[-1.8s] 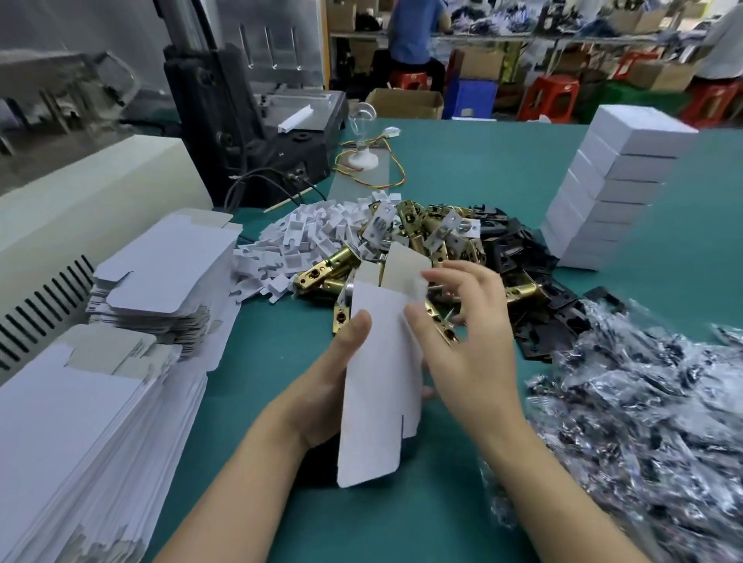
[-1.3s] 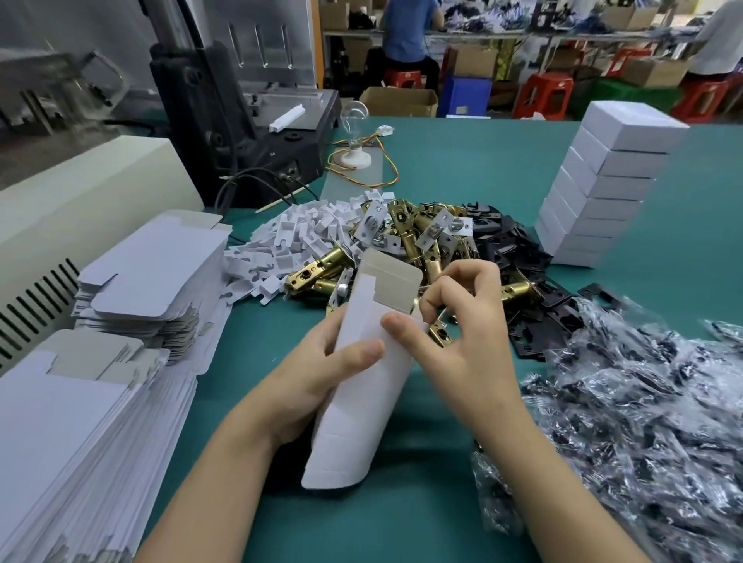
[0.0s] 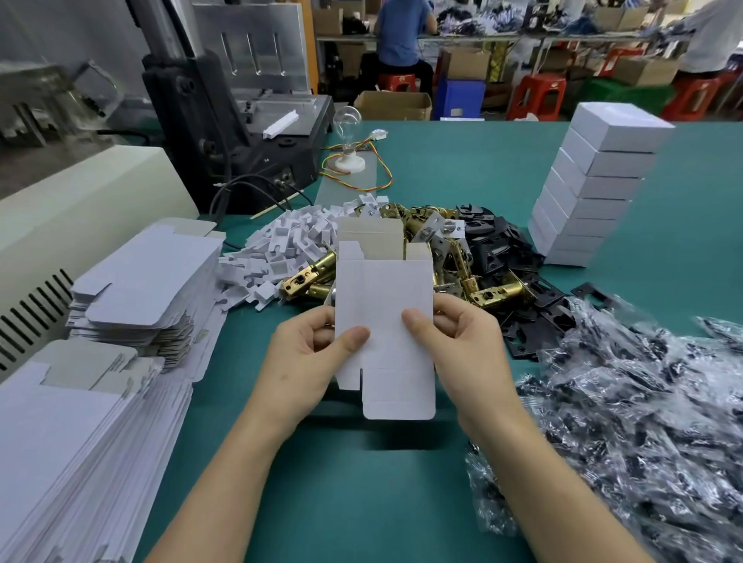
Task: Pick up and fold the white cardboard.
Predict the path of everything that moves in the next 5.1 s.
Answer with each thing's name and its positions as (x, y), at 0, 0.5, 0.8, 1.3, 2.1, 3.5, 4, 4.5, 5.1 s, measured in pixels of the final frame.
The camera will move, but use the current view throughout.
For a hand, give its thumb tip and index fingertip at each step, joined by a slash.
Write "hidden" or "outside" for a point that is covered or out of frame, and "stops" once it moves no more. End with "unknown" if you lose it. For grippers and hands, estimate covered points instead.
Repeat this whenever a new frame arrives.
white cardboard box: (387, 325) (389, 334) (382, 336) (381, 372) (396, 405) (394, 411) (400, 413) (406, 396) (410, 401)
left hand: (362, 328)/(363, 318) (378, 332)/(345, 252) (377, 331)/(345, 256) (353, 309)/(355, 306) (360, 310)/(368, 329) (359, 319)/(374, 312) (360, 324)/(377, 310) (366, 318)/(377, 303) (363, 315)/(383, 309)
right hand: (409, 311)/(405, 297) (392, 313)/(424, 244) (383, 320)/(414, 246) (394, 308)/(385, 306) (386, 318)/(379, 315) (382, 323)/(377, 311) (382, 326)/(379, 317) (404, 306)/(397, 302) (409, 304)/(402, 315)

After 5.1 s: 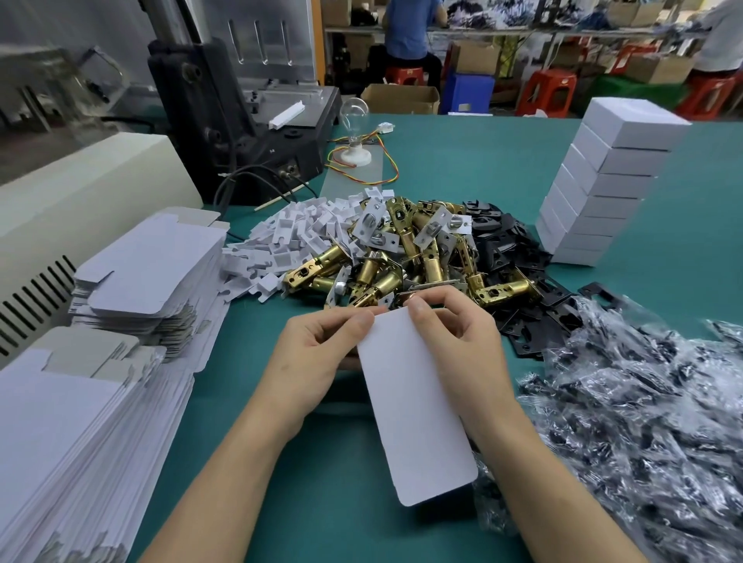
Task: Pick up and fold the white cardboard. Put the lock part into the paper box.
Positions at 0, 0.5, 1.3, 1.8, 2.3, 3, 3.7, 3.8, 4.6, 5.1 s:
white cardboard box: (412, 397) (349, 328) (409, 350) (414, 372) (395, 350) (388, 329) (389, 337) (391, 339) (401, 337) (399, 334)
brass door latch: hidden hidden hidden hidden hidden (412, 274) (408, 295) (407, 298) (399, 319) (399, 319)
left hand: (367, 309)/(387, 304) (335, 292)/(347, 289) (394, 369)/(389, 336) (401, 402)/(407, 364) (386, 379)/(389, 348) (384, 355)/(378, 328) (386, 361)/(382, 336) (387, 361)/(383, 336) (386, 367)/(382, 347) (386, 364)/(379, 345)
right hand: (414, 299)/(407, 311) (380, 337)/(387, 261) (496, 260)/(445, 280) (442, 298)/(448, 306) (433, 323)/(456, 333) (444, 233)/(467, 274) (384, 291)/(436, 290) (375, 294)/(431, 286) (330, 216)/(327, 226) (310, 173)/(294, 182)

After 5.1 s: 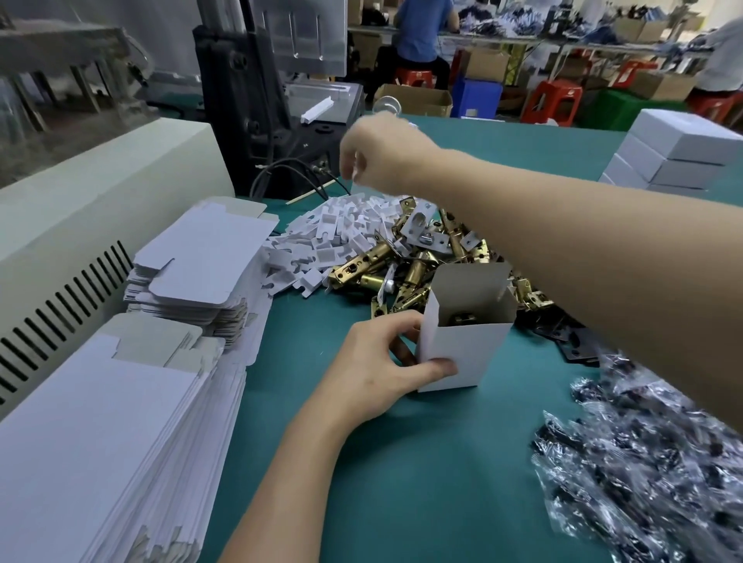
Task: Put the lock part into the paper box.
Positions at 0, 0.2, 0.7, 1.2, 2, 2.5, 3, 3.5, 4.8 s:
white plastic lock part: (355, 169) (364, 125) (466, 282) hidden hidden hidden hidden hidden hidden
black strike plate: hidden hidden hidden hidden hidden (544, 269) (505, 263) (477, 291) hidden
left hand: (450, 363)/(443, 344) (449, 365)/(444, 343) (455, 358)/(448, 329) (452, 360)/(445, 328) (453, 369)/(450, 335) (455, 367)/(447, 338) (454, 366)/(448, 331) stops
right hand: (367, 169)/(349, 177) (370, 133)/(356, 103) (464, 262)/(480, 263) (446, 300)/(441, 310) (535, 336)/(551, 323) (559, 260)/(562, 271) (540, 252)/(520, 248) (473, 280)/(489, 274) (536, 274)/(537, 278)

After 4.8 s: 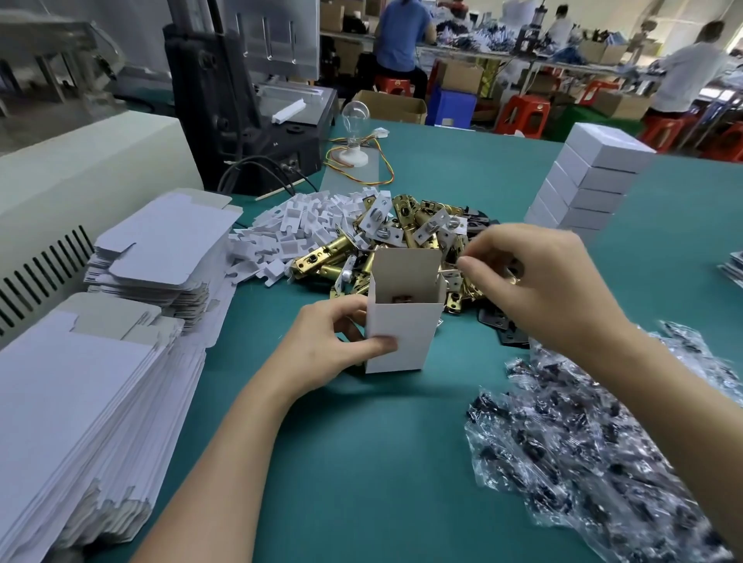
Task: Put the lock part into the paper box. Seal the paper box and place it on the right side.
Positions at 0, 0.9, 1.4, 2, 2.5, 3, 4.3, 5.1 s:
small plastic bag of screws: hidden (495, 330) (399, 269) hidden hidden hidden hidden hidden
left hand: (393, 341)/(393, 314) (395, 342)/(394, 309) (395, 339)/(391, 311) (389, 324)/(381, 287) (384, 303)/(381, 264) (377, 288)/(385, 279) (378, 290)/(392, 277) (387, 290)/(402, 282)
right hand: (464, 260)/(466, 264) (479, 321)/(487, 314) (423, 267)/(414, 256) (402, 277)/(394, 267) (444, 284)/(451, 258) (423, 294)/(422, 290) (426, 290)/(416, 280) (430, 288)/(414, 283)

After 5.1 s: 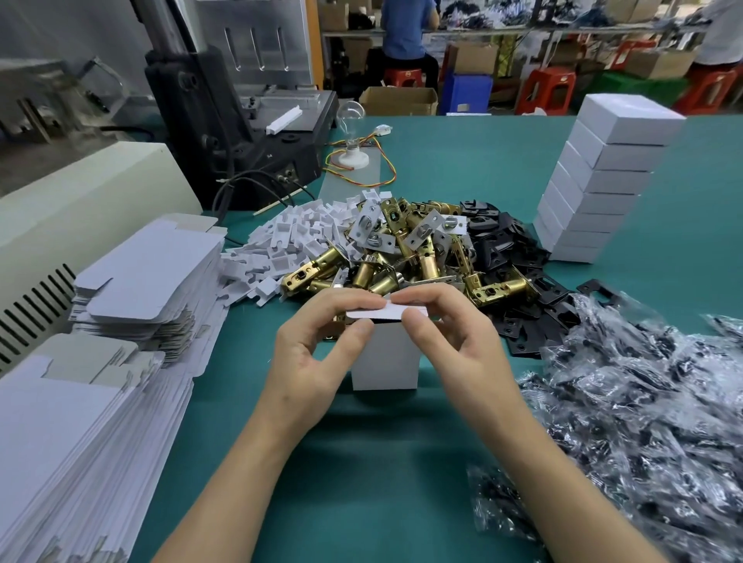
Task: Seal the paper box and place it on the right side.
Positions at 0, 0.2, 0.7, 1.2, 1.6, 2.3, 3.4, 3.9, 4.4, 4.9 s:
white cardboard box: (385, 345) (386, 346) (384, 349) (384, 350) (384, 351) (385, 355) (388, 354) (387, 352) (386, 343) (364, 297)
left hand: (362, 312)/(380, 301) (367, 309)/(381, 299) (361, 304)/(382, 296) (364, 309)/(380, 298) (364, 308)/(380, 299) (377, 317)/(381, 303) (371, 330)/(380, 308) (371, 334)/(381, 312) (380, 352)/(373, 281) (353, 307)/(336, 283)
right hand: (409, 307)/(393, 301) (404, 315)/(392, 299) (411, 311)/(392, 299) (405, 320)/(394, 303) (403, 321)/(394, 305) (398, 324)/(392, 305) (411, 326)/(396, 302) (408, 328)/(394, 312) (410, 330)/(393, 301) (360, 367)/(384, 278)

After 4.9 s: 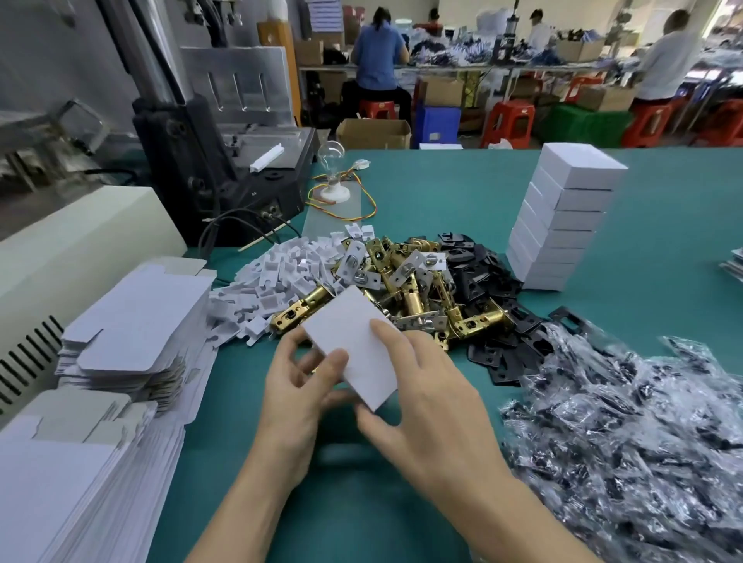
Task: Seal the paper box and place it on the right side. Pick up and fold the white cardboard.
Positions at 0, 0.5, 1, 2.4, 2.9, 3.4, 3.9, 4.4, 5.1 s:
white cardboard box: (358, 342) (408, 179) (386, 221) stops
white cardboard box: (142, 311) (142, 311) (142, 311) (128, 314) (179, 270) (250, 210) (355, 372) (357, 386) (358, 379)
left hand: (346, 349)/(328, 324) (311, 332)/(341, 327) (338, 352)/(363, 347) (339, 356)/(347, 361) (319, 364)/(330, 364) (276, 349)/(291, 336) (324, 365)/(372, 364) (345, 378)/(375, 365) (354, 364)/(364, 352)
right hand: (355, 408)/(374, 321) (408, 190)/(431, 182) (368, 232)/(399, 224) (188, 314)/(133, 312) unknown

